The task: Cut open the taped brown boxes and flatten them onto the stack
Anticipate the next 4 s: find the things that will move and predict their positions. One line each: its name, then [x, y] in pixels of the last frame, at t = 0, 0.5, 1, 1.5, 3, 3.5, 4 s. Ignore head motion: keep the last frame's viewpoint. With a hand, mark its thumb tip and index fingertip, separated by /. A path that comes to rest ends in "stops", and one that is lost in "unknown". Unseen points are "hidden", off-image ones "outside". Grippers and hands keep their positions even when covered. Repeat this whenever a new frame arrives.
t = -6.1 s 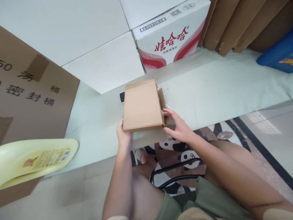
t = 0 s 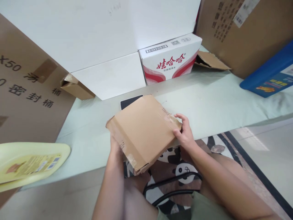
brown cardboard box: [144, 131] [143, 132] [144, 134] [147, 128] [213, 78] [213, 47] [206, 52]
right hand: [172, 128]/[174, 116] [173, 126]/[173, 120] [179, 119]/[179, 115] [169, 122]/[171, 113] [212, 107]/[212, 114] [220, 64]/[217, 65] [199, 77]/[197, 77]

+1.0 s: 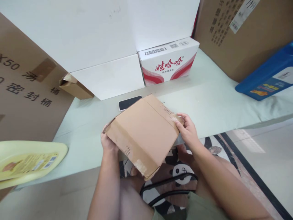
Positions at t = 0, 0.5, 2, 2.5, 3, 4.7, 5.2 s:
brown cardboard box: [141, 134] [145, 129] [209, 82] [209, 52] [204, 56] stops
brown cardboard box: [76, 88] [76, 88] [76, 88] [76, 88] [76, 88] [133, 131] [146, 129]
left hand: [112, 127]/[113, 124] [127, 124]/[127, 125] [127, 124]/[128, 122] [125, 124]/[126, 123] [113, 128]/[116, 127] [77, 140]/[82, 134] [116, 129]/[123, 126]
right hand: [175, 121]/[176, 116] [166, 124]/[168, 115] [207, 109]/[207, 116] [216, 68]/[214, 69] [196, 80]/[193, 81] [137, 134]/[135, 129] [158, 133]/[155, 135]

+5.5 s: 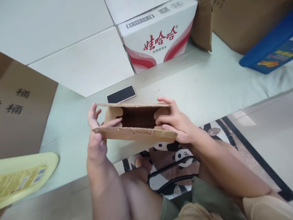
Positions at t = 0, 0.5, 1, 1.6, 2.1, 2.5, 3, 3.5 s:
brown cardboard box: [136, 122] [138, 124] [140, 120] [139, 121] [142, 123] [146, 124] [144, 119] [142, 121]
right hand: [160, 127]/[158, 130] [164, 128]/[160, 127] [176, 123]/[168, 118] [168, 124]/[179, 95] [175, 115]/[177, 91] [174, 105]/[182, 97] [180, 124]/[159, 116] [169, 119]/[174, 93]

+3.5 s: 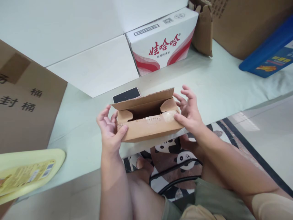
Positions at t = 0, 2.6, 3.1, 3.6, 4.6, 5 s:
brown cardboard box: [146, 119] [137, 115] [121, 116] [104, 107] [107, 110] [113, 114]
white utility knife: hidden hidden [165, 108] [163, 107] [155, 118] [156, 124]
left hand: [129, 127]/[108, 110] [110, 128]/[111, 116] [110, 135]/[120, 124] [94, 131]/[104, 114] [99, 130]/[103, 118] [102, 130]/[106, 119]
right hand: [173, 116]/[178, 93] [168, 108]/[164, 105] [159, 132]/[147, 117] [167, 112]/[164, 109] [162, 121]/[153, 119] [160, 124]/[152, 123]

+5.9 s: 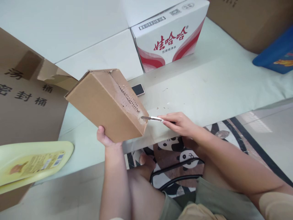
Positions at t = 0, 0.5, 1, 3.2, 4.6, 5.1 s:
brown cardboard box: [108, 106] [81, 106] hidden [153, 113] [144, 126] [144, 130]
white utility knife: [157, 119] [155, 125] [163, 104] hidden hidden [171, 110]
left hand: [101, 125]/[106, 114] [83, 129]/[96, 112] unknown
right hand: [163, 122]/[154, 121] [162, 125]/[154, 123] [166, 114]/[162, 105] unknown

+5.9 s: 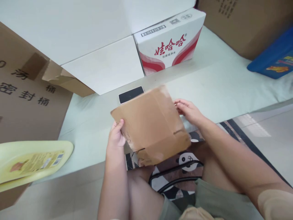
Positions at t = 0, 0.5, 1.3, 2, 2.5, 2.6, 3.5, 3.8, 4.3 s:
brown cardboard box: [150, 125] [139, 106] [171, 68] [197, 39] stops
brown cardboard box: [68, 80] [68, 80] [68, 80] [68, 80] [72, 84] [74, 83] [123, 132] [140, 121] [133, 122]
left hand: [122, 119]/[122, 117] [116, 116]/[114, 115] [123, 113]/[130, 114] [96, 134]/[107, 129] [92, 136]/[101, 132] [90, 135]/[98, 131] [74, 136]/[93, 123] [113, 115]/[110, 111] [103, 121]/[106, 118]
right hand: [176, 104]/[174, 106] [166, 114]/[170, 116] unknown

